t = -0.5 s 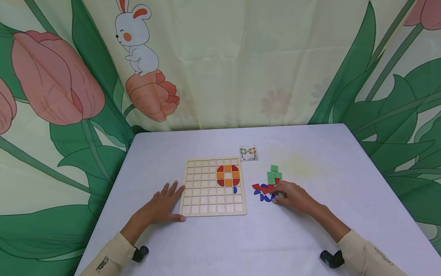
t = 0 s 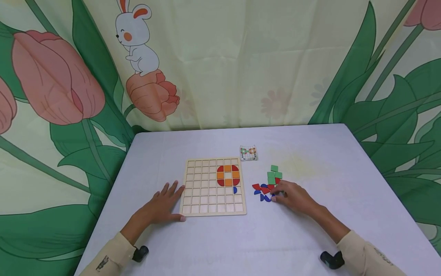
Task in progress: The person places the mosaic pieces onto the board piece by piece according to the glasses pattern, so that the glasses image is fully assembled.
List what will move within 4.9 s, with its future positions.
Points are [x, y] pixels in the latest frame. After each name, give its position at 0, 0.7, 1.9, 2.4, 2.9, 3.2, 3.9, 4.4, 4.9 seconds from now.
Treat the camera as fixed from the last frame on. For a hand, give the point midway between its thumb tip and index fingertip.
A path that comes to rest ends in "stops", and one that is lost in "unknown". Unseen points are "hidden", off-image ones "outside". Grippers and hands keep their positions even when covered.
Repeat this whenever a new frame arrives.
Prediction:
blue semicircle tile: [274, 195] [275, 194] [254, 195] [243, 194] [239, 197] [240, 197] [238, 198] stops
right hand: [273, 198] [274, 200] [252, 202] [242, 200] [238, 202] [238, 202] [242, 200] [240, 199] [262, 189]

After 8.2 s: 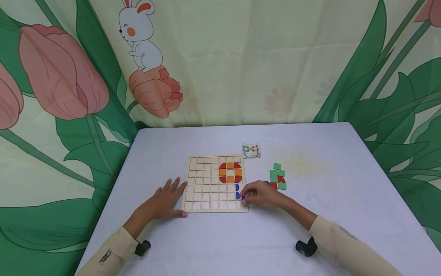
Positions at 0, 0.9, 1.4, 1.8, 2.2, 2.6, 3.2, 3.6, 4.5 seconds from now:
blue semicircle tile: [243, 199] [233, 204] stops
green square tile: [277, 166] [277, 166] [277, 166] [277, 166] [277, 166] [278, 166] [277, 166] [271, 162] [246, 162]
right hand: [243, 202] [234, 206] [234, 208] [246, 190] [275, 167] [279, 166] [278, 167] [271, 164] [248, 162]

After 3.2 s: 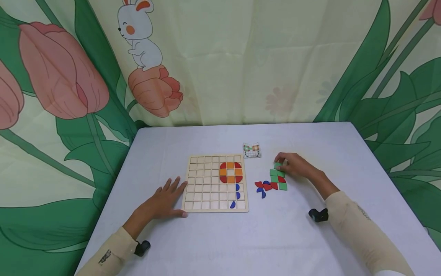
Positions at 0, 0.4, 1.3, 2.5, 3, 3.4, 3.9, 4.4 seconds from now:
green square tile: [278, 166] [272, 162] [247, 162] [217, 171] stops
right hand: [279, 167] [271, 164] [248, 162] [218, 171] [216, 174] [216, 173] [240, 167] [279, 171]

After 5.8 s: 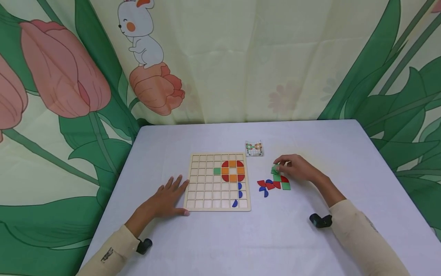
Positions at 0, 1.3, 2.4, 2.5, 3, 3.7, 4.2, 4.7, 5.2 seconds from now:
green square tile: [276, 168] [220, 167] [209, 169] stops
right hand: [278, 168] [223, 168] [210, 171] [210, 171] [210, 171] [242, 167] [261, 184] stops

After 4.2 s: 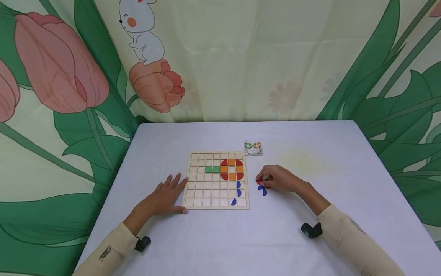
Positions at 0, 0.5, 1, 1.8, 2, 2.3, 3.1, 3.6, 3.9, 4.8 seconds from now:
red quarter-circle tile: [260, 182] [260, 182] [261, 180] [249, 172] [243, 172] [234, 170] [212, 161] [210, 162] stops
right hand: [260, 183] [262, 185] [261, 184] [246, 177] [240, 176] [232, 174] [211, 164] [211, 163] [211, 163] [226, 166]

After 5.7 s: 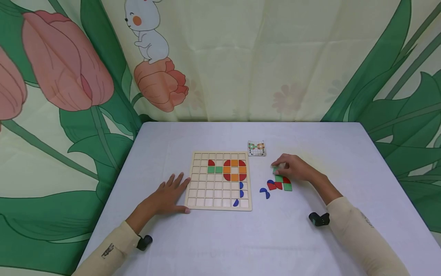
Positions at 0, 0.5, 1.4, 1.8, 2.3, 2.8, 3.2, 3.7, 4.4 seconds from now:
green square tile: [276, 170] [276, 171] [272, 169] [267, 170] [261, 167] [253, 165] [243, 163] [228, 159] [213, 158]
right hand: [276, 170] [277, 172] [273, 172] [268, 172] [263, 169] [254, 167] [245, 164] [229, 160] [215, 159]

